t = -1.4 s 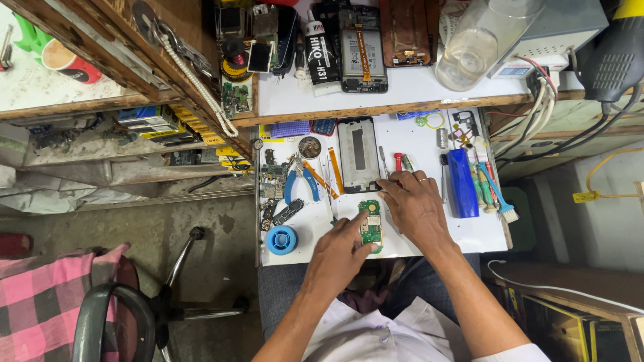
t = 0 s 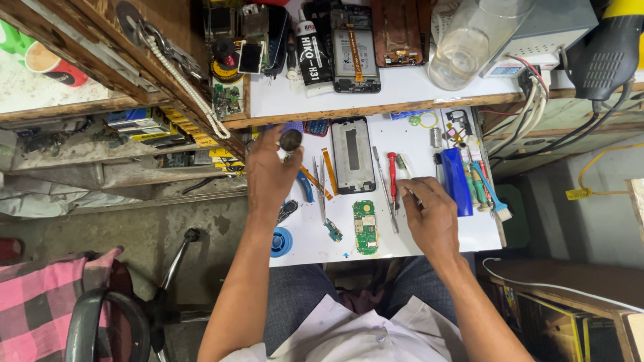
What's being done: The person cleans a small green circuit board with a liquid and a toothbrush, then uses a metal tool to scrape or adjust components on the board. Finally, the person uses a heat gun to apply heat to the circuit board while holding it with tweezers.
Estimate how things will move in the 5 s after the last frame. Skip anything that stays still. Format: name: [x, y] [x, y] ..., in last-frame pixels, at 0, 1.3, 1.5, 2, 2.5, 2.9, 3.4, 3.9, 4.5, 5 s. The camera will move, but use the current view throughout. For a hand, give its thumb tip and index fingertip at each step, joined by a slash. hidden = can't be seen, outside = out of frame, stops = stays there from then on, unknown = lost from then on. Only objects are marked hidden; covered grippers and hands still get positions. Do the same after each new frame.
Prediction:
small round metal tin: [291, 140] [327, 242] [325, 250] [326, 254] [338, 246] [344, 236] [349, 233] [352, 237] [351, 237] [309, 210]
thin metal tool: [440, 175] [440, 175] [440, 175] [440, 175] [438, 176] [420, 186] [375, 230] [368, 235] [363, 240] [391, 223]
left hand: [300, 149]/[284, 123] [333, 258]/[321, 226] [331, 265]/[319, 233] [333, 269]/[320, 237] [345, 262]/[332, 230] [350, 254]/[339, 221] [355, 249]/[345, 219] [356, 252]/[348, 225] [357, 251]/[346, 224] [319, 223]/[297, 198]
right hand: [403, 192]/[399, 179] [345, 218]/[346, 212] [330, 218]/[328, 209] [403, 193]/[404, 190] [433, 187]/[444, 194] [427, 203]/[431, 198] [382, 238]/[378, 230] [374, 241]/[369, 230] [371, 243]/[367, 236] [397, 231]/[395, 225]

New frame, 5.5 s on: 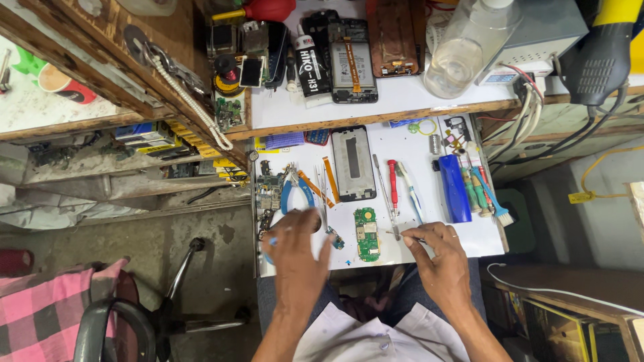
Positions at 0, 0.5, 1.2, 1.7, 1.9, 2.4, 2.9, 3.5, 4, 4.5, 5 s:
thin metal tool: [401, 235] [385, 244] [382, 239] [384, 238] [383, 238] [381, 238] [379, 240] [380, 240] [384, 239] [387, 235] [378, 235]
left hand: [336, 243]/[319, 213] [374, 263]/[362, 224] [374, 264]/[363, 224] [374, 264]/[362, 224] [374, 264]/[362, 224] [374, 264]/[363, 225] [373, 264]/[363, 225] [374, 264]/[364, 225] [374, 264]/[364, 226] [373, 271]/[367, 228] [374, 272]/[366, 226]
right hand: [407, 241]/[406, 233] [399, 251]/[394, 242] [405, 250]/[390, 237] [407, 250]/[392, 234] [408, 249]/[393, 236] [407, 249]/[391, 235] [401, 252]/[385, 237] [404, 253]/[388, 238] [408, 253]/[394, 238] [411, 248]/[398, 235] [401, 248]/[386, 235]

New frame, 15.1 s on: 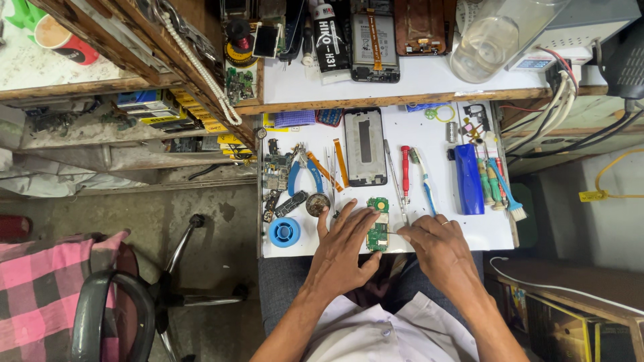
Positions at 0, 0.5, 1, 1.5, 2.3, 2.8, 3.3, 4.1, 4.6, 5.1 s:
thin metal tool: [390, 232] [389, 233] [389, 233] [389, 225] [388, 224] [400, 224] [397, 246] stops
right hand: [413, 242]/[402, 233] [408, 244]/[398, 233] [408, 245]/[399, 232] [409, 235]/[399, 223] [410, 232]/[397, 221] [421, 234]/[410, 221] [417, 258]/[407, 244] [410, 254]/[401, 244] [413, 255]/[399, 242] [418, 255]/[404, 241]

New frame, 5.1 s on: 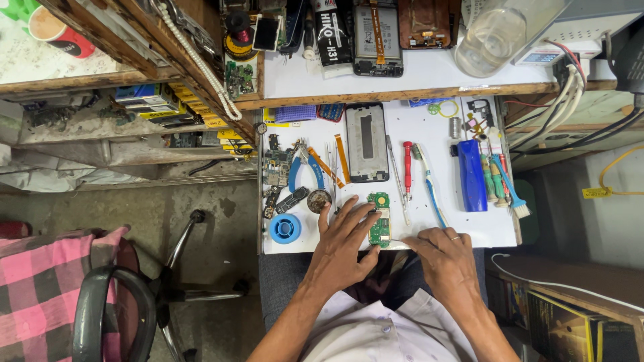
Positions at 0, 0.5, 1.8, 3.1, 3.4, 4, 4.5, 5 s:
small round metal tin: [319, 201] [319, 201] [349, 216] [329, 203] [309, 184] stops
thin metal tool: [395, 239] [399, 229] [363, 217] [385, 212] [401, 210] [396, 232] stops
left hand: [376, 250]/[375, 215] [376, 250]/[375, 215] [351, 231]/[343, 197] [338, 219]/[319, 185] [318, 198]/[297, 167] [376, 249]/[373, 221] stops
right hand: [419, 251]/[405, 238] [416, 238]/[409, 227] [375, 227]/[371, 214] [396, 221]/[391, 209] [413, 224]/[410, 211] [418, 241]/[409, 229] [413, 240]/[404, 228] [414, 239]/[404, 229]

